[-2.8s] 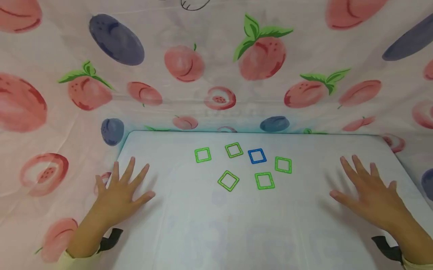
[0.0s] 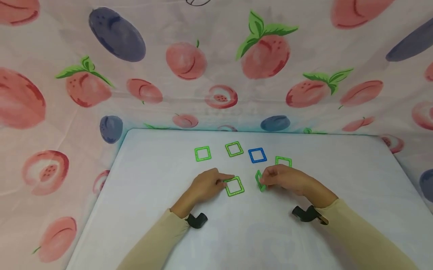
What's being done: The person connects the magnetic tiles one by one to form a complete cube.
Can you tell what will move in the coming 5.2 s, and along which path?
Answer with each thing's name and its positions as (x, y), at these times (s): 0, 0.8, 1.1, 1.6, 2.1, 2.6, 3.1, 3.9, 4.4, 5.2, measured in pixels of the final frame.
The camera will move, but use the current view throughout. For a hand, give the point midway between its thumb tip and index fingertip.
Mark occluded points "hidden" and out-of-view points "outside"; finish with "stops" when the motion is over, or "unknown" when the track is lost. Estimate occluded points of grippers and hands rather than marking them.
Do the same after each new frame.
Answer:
green square magnetic tile: (260, 181) (253, 179) (249, 179) (246, 180) (248, 183) stops
right hand: (262, 183) (259, 182) (255, 183) (252, 184) (252, 185) (252, 187) stops

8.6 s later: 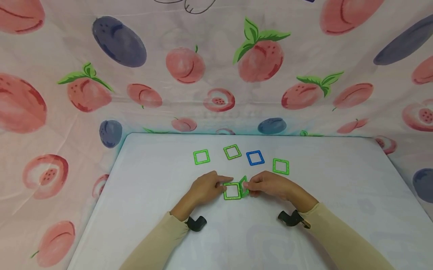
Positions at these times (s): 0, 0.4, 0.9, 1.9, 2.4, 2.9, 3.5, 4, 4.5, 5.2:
green square magnetic tile: (232, 191) (232, 191) (232, 191) (233, 192) (233, 194) (233, 195) (235, 202) (240, 203) (242, 197) (242, 195)
green square magnetic tile: (244, 187) (243, 187) (243, 186) (242, 186) (243, 188) (242, 188) (238, 188) stops
right hand: (247, 189) (247, 189) (247, 189) (244, 192) (245, 192) (245, 195) (244, 188) (244, 186) (244, 182) (280, 165)

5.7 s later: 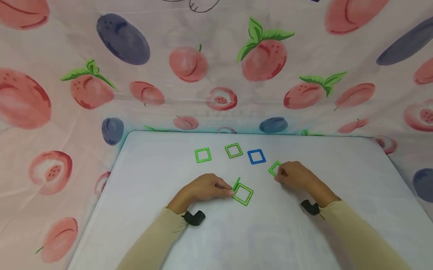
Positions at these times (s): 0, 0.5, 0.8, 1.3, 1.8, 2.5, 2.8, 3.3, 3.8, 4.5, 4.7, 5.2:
green square magnetic tile: (236, 186) (235, 187) (235, 187) (236, 186) (236, 186) (237, 186) (236, 185) (237, 185) (237, 185) (231, 192) stops
green square magnetic tile: (277, 170) (262, 182) (256, 181) (251, 179) (251, 178) (249, 181) (248, 182) (246, 184) (247, 184) (238, 182) stops
left hand: (234, 193) (234, 194) (234, 194) (234, 194) (235, 193) (234, 193) (234, 193) (234, 193) (235, 192) (232, 181) (235, 181) (233, 185)
right hand: (279, 178) (267, 190) (260, 189) (250, 184) (251, 181) (252, 183) (252, 183) (251, 184) (251, 184) (243, 182) stops

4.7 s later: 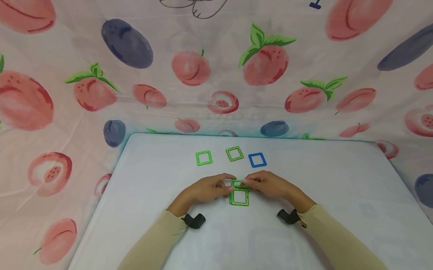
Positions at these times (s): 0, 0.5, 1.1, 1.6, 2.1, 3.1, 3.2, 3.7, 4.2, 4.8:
right hand: (243, 185) (241, 185) (242, 183) (246, 182) (267, 162) (268, 163) (268, 163) (266, 164) (264, 167) (262, 167)

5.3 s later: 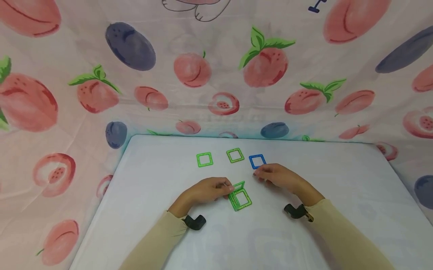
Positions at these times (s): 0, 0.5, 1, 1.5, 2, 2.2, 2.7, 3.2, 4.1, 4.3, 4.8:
blue square magnetic tile: (258, 161) (258, 161) (258, 161) (258, 161) (257, 162) (259, 167) (260, 177) (259, 183) (249, 191) stops
right hand: (255, 173) (256, 177) (256, 176) (259, 166) (260, 169) (260, 174) (262, 185) (259, 185) (251, 191) (252, 174) (241, 161)

